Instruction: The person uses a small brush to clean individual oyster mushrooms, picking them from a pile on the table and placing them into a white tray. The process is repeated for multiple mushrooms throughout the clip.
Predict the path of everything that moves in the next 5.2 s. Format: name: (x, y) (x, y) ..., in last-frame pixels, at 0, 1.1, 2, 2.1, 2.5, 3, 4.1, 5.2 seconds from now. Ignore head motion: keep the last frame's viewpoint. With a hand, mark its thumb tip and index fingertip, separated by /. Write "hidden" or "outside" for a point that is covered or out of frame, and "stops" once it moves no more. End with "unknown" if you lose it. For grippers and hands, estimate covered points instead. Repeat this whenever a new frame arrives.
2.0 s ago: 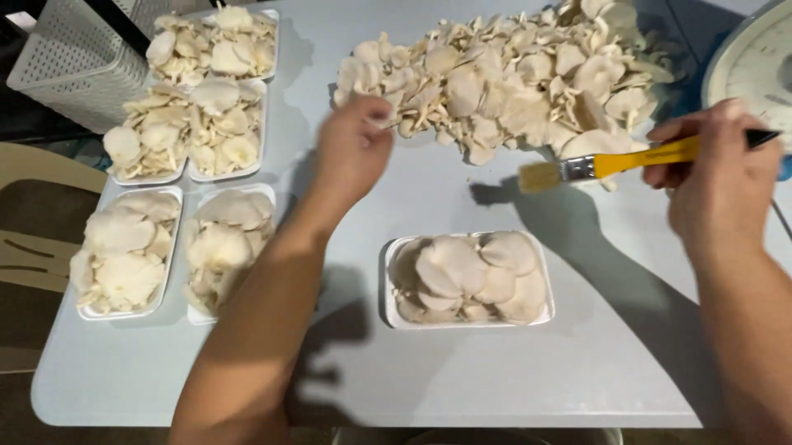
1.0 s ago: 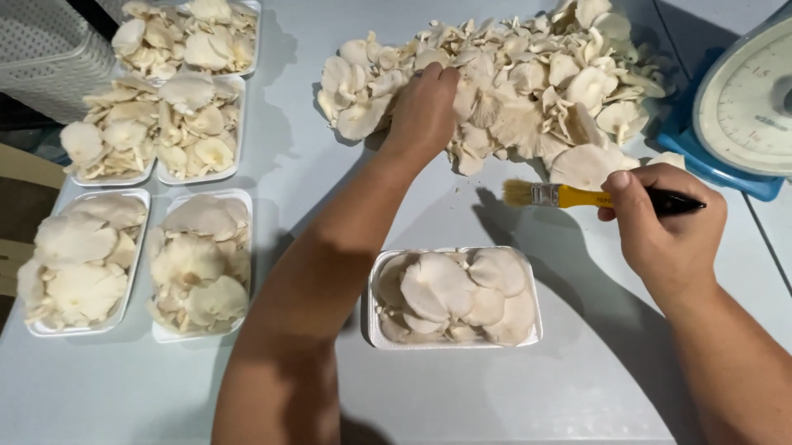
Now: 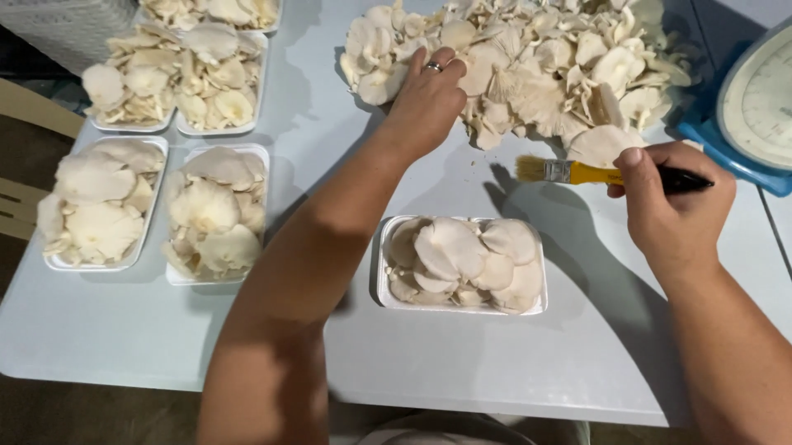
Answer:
yellow-handled brush: (606, 176) (589, 153) (524, 203) (544, 198) (537, 206) (555, 209) (558, 189) (538, 162)
small round oyster mushroom: hidden (440, 152) (448, 160) (440, 153) (439, 163) (462, 166) (440, 151) (427, 169)
left hand: (440, 103)/(444, 118) (418, 136)/(434, 131) (428, 173)/(446, 139) (425, 166)/(437, 130) (427, 165)/(454, 149) (438, 179)/(457, 155) (422, 140)/(436, 157) (406, 173)/(430, 155)
right hand: (629, 145)/(620, 169) (633, 157)/(614, 156) (548, 220)/(538, 209) (567, 205)/(558, 201) (563, 219)/(557, 211) (585, 214)/(579, 207) (595, 208)/(586, 193) (568, 149)/(559, 151)

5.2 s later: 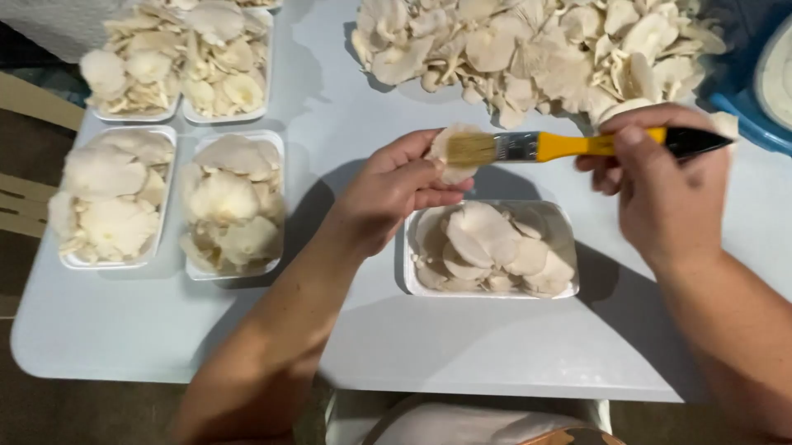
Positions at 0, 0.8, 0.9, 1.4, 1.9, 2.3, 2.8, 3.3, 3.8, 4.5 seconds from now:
yellow-handled brush: (584, 146) (678, 108) (677, 108) (674, 108) (653, 109) (642, 124) (651, 116) (565, 153) (556, 170) (572, 167)
small round oyster mushroom: (455, 155) (515, 214) (523, 222) (562, 261) (550, 263) stops
oval oyster mushroom: (378, 14) (378, 14) (378, 14) (378, 14) (378, 14) (387, 12) (399, 16) (475, 138) (458, 137) (477, 155)
left hand: (443, 162)/(465, 141) (575, 278)/(591, 274) (563, 272)/(571, 264) (547, 300)/(569, 274) (473, 128)/(486, 85) (370, 40)/(383, 8) (387, 27)/(383, 9) (466, 157)/(474, 114) (441, 134)/(446, 114) (461, 140)/(481, 118)
right hand: (620, 131)/(607, 133) (711, 88)/(699, 103) (707, 90)/(695, 105) (703, 87)/(691, 100) (677, 100)/(674, 98) (664, 117)/(656, 116) (677, 113)/(668, 112) (607, 164)/(588, 146) (604, 170)/(580, 159) (623, 161)/(597, 155)

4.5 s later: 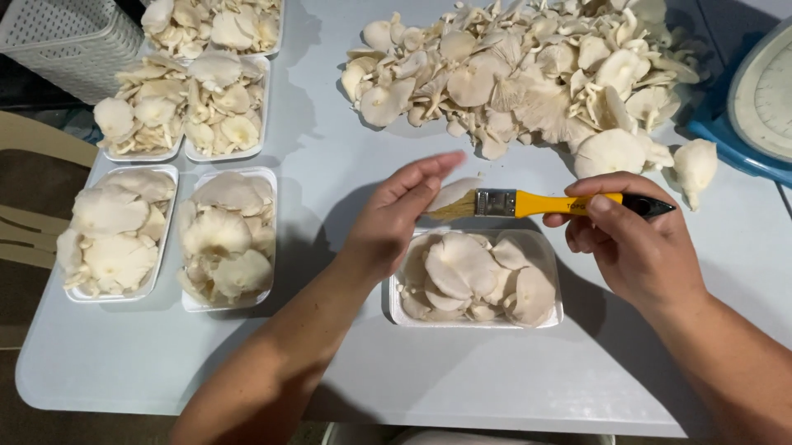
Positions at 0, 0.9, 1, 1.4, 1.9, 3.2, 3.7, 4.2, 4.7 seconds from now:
yellow-handled brush: (547, 204) (543, 192) (554, 185) (529, 227) (570, 198) (635, 155) (634, 161) (709, 126) outside
oval oyster mushroom: (453, 195) (449, 197) (446, 189) (441, 179) (429, 174) (485, 209) (509, 283) stops
left hand: (437, 182)/(457, 160) (418, 167)/(418, 164) (421, 168)/(425, 162) (411, 167)/(418, 158) (405, 154)/(419, 154) (462, 215)/(497, 203) (519, 332)/(530, 285) (490, 275)/(506, 245) (554, 129)/(559, 124)
right hand: (594, 199)/(570, 193) (583, 199)/(568, 185) (590, 194)/(575, 181) (563, 237)/(546, 220) (609, 211)/(596, 195) (681, 157)/(663, 154) (667, 157)/(654, 159) (756, 129)/(744, 125) outside

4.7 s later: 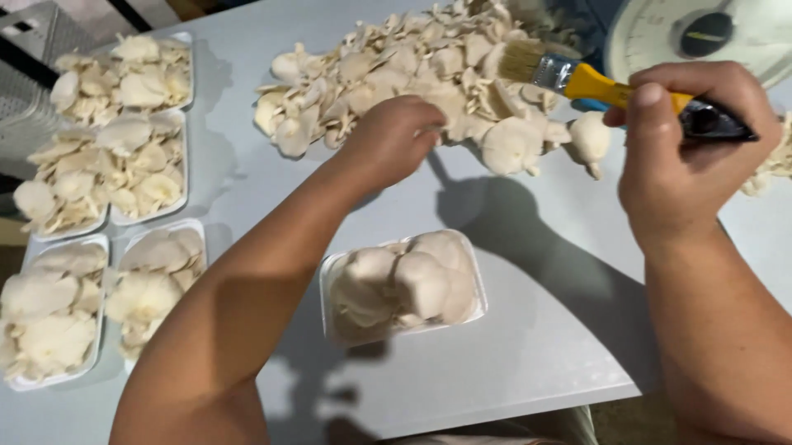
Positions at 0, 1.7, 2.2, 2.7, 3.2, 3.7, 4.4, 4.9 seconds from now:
yellow-handled brush: (619, 93) hidden hidden (526, 89) (470, 142) (448, 180) (447, 187) (444, 188)
thin-stemmed oyster mushroom: hidden hidden hidden (393, 114) (349, 174) (351, 193) (337, 192) (336, 182)
left hand: (437, 131)/(446, 124) (588, 184)/(608, 150) (604, 110)/(607, 124) (371, 115)/(380, 94) (317, 180)/(338, 154) (322, 180)/(348, 164) (338, 188)/(342, 163) (310, 175)/(341, 167)

